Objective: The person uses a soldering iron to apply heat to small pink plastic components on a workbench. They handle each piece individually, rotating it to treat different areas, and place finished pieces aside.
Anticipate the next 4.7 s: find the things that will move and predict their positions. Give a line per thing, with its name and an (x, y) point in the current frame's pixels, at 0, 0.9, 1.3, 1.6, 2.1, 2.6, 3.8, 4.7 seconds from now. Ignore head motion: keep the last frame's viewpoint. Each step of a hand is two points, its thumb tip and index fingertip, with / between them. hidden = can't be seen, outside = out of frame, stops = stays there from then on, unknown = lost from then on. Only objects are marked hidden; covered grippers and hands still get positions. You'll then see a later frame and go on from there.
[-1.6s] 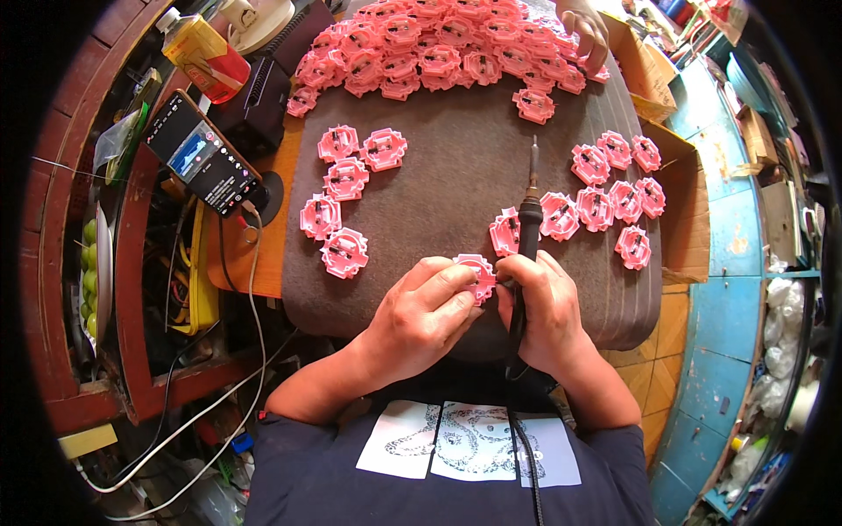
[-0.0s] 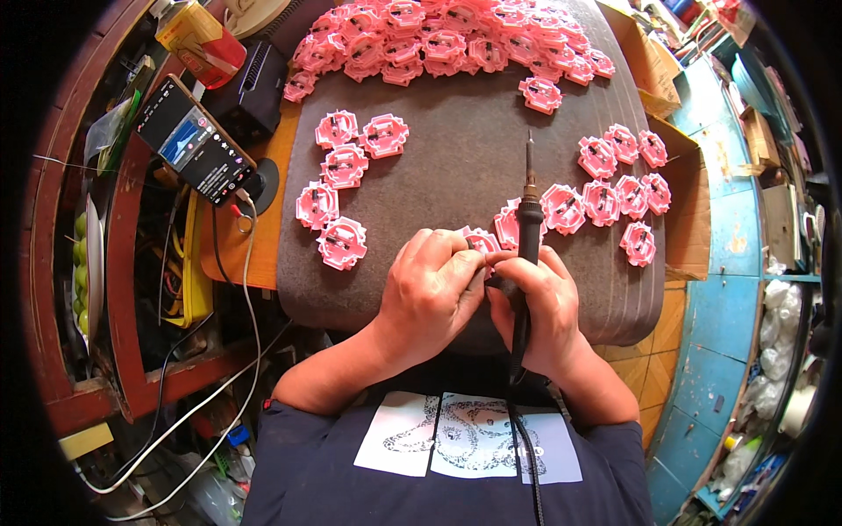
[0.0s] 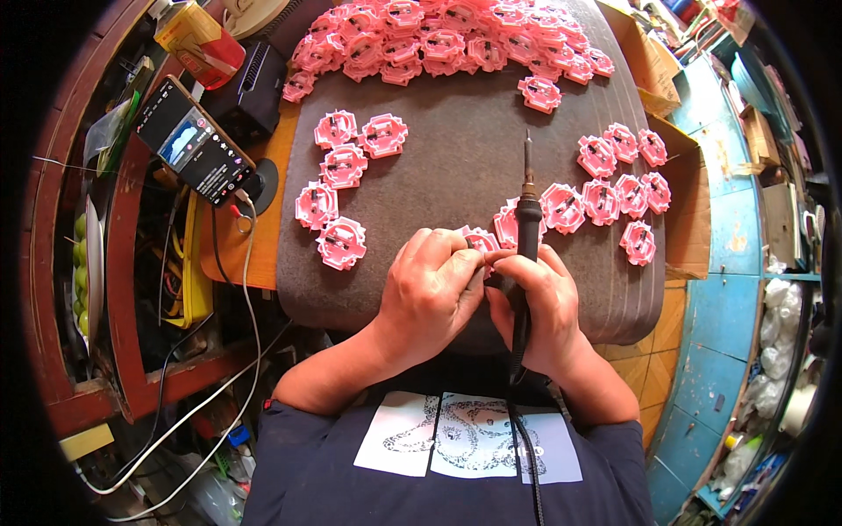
black soldering iron: (528, 229) (552, 323) (547, 325) (547, 326) (550, 327) (545, 243) (511, 220) (594, 197)
pink plastic component: (479, 250) (479, 251) (480, 251) (480, 252) (480, 251) (480, 252) (484, 250) (534, 209)
pink plastic component: (341, 242) (341, 242) (341, 242) (341, 242) (341, 242) (341, 242) (341, 242) (421, 249)
pink plastic component: (516, 224) (516, 224) (516, 224) (516, 224) (516, 224) (516, 224) (516, 224) (569, 204)
pink plastic component: (562, 208) (562, 208) (562, 208) (562, 208) (562, 208) (562, 208) (562, 208) (612, 198)
pink plastic component: (600, 201) (600, 201) (600, 201) (600, 201) (600, 201) (600, 201) (600, 201) (638, 191)
pink plastic component: (630, 196) (630, 196) (630, 196) (630, 196) (630, 196) (630, 196) (630, 196) (661, 194)
left hand: (476, 272)/(479, 257) (474, 273)/(480, 260) (472, 274)/(479, 261) (472, 275)/(479, 263) (471, 275)/(478, 262) (471, 274)/(479, 261) (471, 275)/(482, 258) (426, 282)/(427, 263)
right hand: (494, 290)/(497, 265) (543, 350)/(564, 332) (543, 347)/(560, 333) (545, 347)/(560, 335) (550, 343)/(566, 331) (515, 297)/(523, 262) (486, 275)/(490, 227) (538, 245)/(558, 203)

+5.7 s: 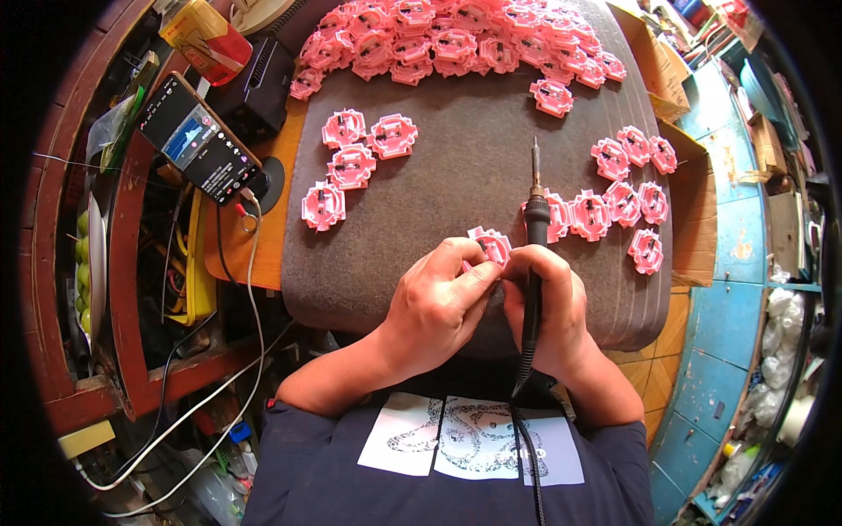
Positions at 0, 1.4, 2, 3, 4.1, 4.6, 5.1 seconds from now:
black soldering iron: (537, 234) (568, 280) (557, 337) (572, 324) (531, 227) stops
right hand: (507, 280)/(516, 253) (532, 345)/(560, 289) (551, 369)/(561, 340) (558, 367)/(579, 329) (499, 281)/(500, 239) stops

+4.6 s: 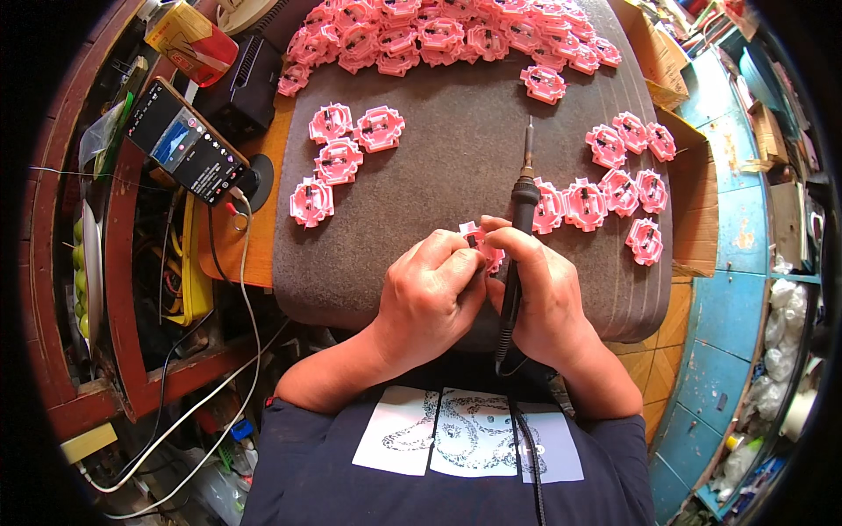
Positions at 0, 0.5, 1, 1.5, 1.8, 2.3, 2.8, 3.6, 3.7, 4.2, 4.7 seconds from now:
black soldering iron: (522, 217) (521, 217) (521, 212) (588, 188) (629, 223) (540, 236) (545, 233) (536, 253) (546, 257) (563, 336) (553, 333)
pink plastic component: (482, 247) (482, 249) (477, 252) (548, 201) (608, 189) stops
pink plastic component: (379, 129) (379, 129) (379, 129) (435, 184) (463, 243) (481, 257) (490, 254) (487, 247) stops
pink plastic component: (584, 204) (584, 204) (584, 204) (630, 212) hidden hidden hidden hidden hidden hidden hidden
pink plastic component: (645, 241) (645, 241) (645, 241) (645, 241) (671, 259) stops
left hand: (477, 271)/(481, 259) (474, 270)/(481, 258) (443, 231)/(445, 205) (443, 221)/(447, 198) (473, 272)/(472, 261) (482, 284)/(488, 270) (483, 282)/(499, 265) (483, 268)/(488, 257) stops
right hand: (492, 274)/(490, 230) (495, 270)/(488, 231) (505, 271)/(490, 225) (570, 217)/(572, 176) (577, 239)/(605, 200) (505, 287)/(504, 260) (504, 281)/(513, 258) (492, 302)/(497, 273) (495, 306)/(508, 276) (551, 356)/(573, 339) (546, 351)/(562, 339)

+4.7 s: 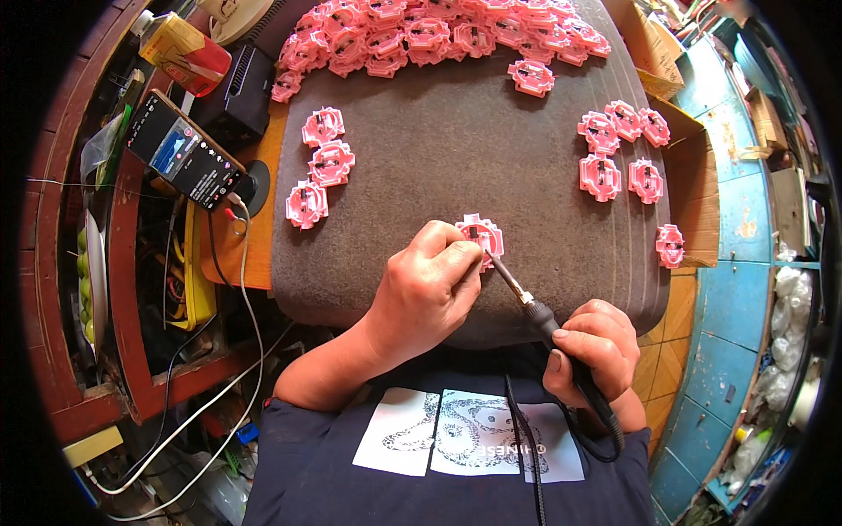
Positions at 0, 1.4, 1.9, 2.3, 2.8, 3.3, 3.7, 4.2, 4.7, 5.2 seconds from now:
black soldering iron: (549, 326) (553, 238) (522, 214) (518, 213) (516, 213) (536, 199) (582, 227) (519, 238) (529, 222) (530, 253)
pink plastic component: (479, 241) (478, 240) (480, 240) (479, 240) (480, 240) (493, 225) (564, 188) stops
pink plastic component: (307, 204) (307, 204) (307, 204) (307, 204) (307, 204) (309, 203) (434, 247) (473, 244) stops
left hand: (475, 266)/(479, 256) (476, 266)/(480, 252) (471, 268)/(482, 251) (474, 267)/(481, 251) (471, 267)/(481, 250) (333, 220)/(307, 192) (434, 288)/(438, 239) (464, 287)/(484, 242) (475, 273)/(486, 253) (479, 267)/(480, 256)
right hand: (543, 344)/(558, 332) (511, 284)/(526, 248) (485, 272)/(498, 222) (489, 267)/(494, 216) (488, 268)/(492, 222) (507, 244)/(510, 201) (528, 267)/(550, 229) (487, 288)/(483, 256) (494, 267)/(504, 242) (492, 294)/(495, 270)

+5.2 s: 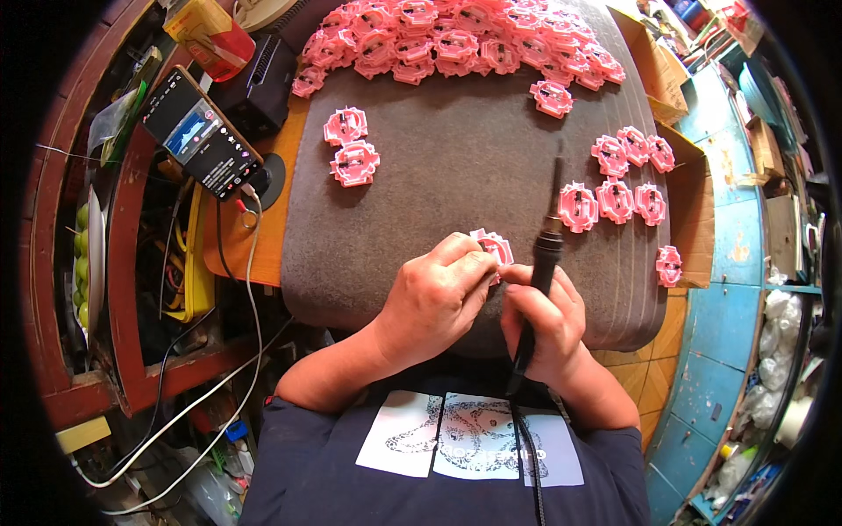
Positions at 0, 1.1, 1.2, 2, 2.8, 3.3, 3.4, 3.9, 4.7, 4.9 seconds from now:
black soldering iron: (543, 266) (557, 332) (556, 332) (550, 332) (553, 332) (563, 261) (549, 241) (527, 231) stops
right hand: (503, 303)/(512, 280) (552, 347)/(564, 336) (551, 347)/(563, 336) (548, 345)/(558, 337) (549, 345)/(563, 333) (536, 292)/(537, 268) (516, 285)/(523, 253) (496, 281)/(505, 233) stops

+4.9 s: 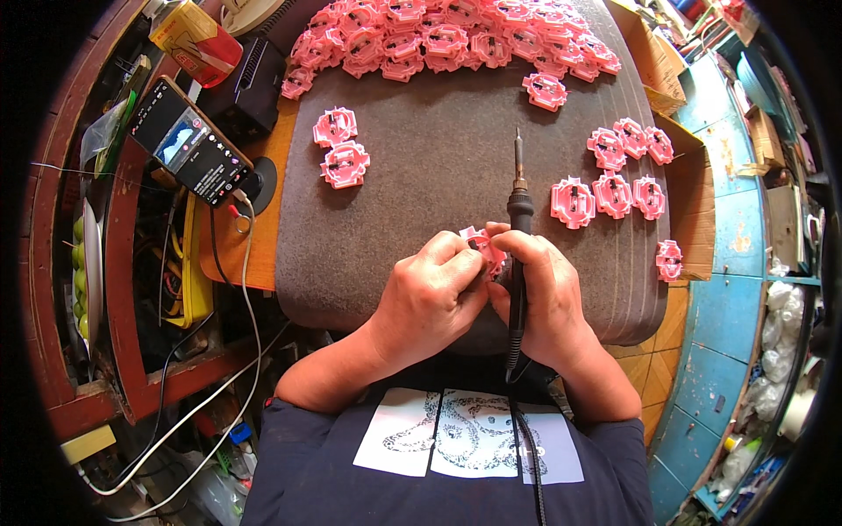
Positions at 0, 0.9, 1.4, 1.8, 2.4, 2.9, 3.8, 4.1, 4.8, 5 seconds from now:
black soldering iron: (521, 227) (552, 209) (529, 243) (537, 236) (530, 265) (532, 254) (554, 338) (550, 338) (549, 342) (566, 329)
pink plastic component: (483, 251) (512, 226) (542, 207) stops
pink plastic component: (345, 164) (380, 193) (480, 257) (489, 251) stops
left hand: (481, 280)/(483, 264) (396, 220)/(388, 204) (480, 288)/(482, 275) (481, 286)/(496, 264) (485, 276)/(493, 262) (480, 280)/(488, 263) stops
right hand: (492, 281)/(496, 233) (524, 248)/(533, 204) (500, 290)/(499, 258) (507, 280)/(511, 259) (496, 306)/(500, 281) (499, 289)/(506, 273) (545, 364)/(556, 337) (544, 361)/(552, 339) (546, 364)/(554, 341) (548, 355)/(569, 326)

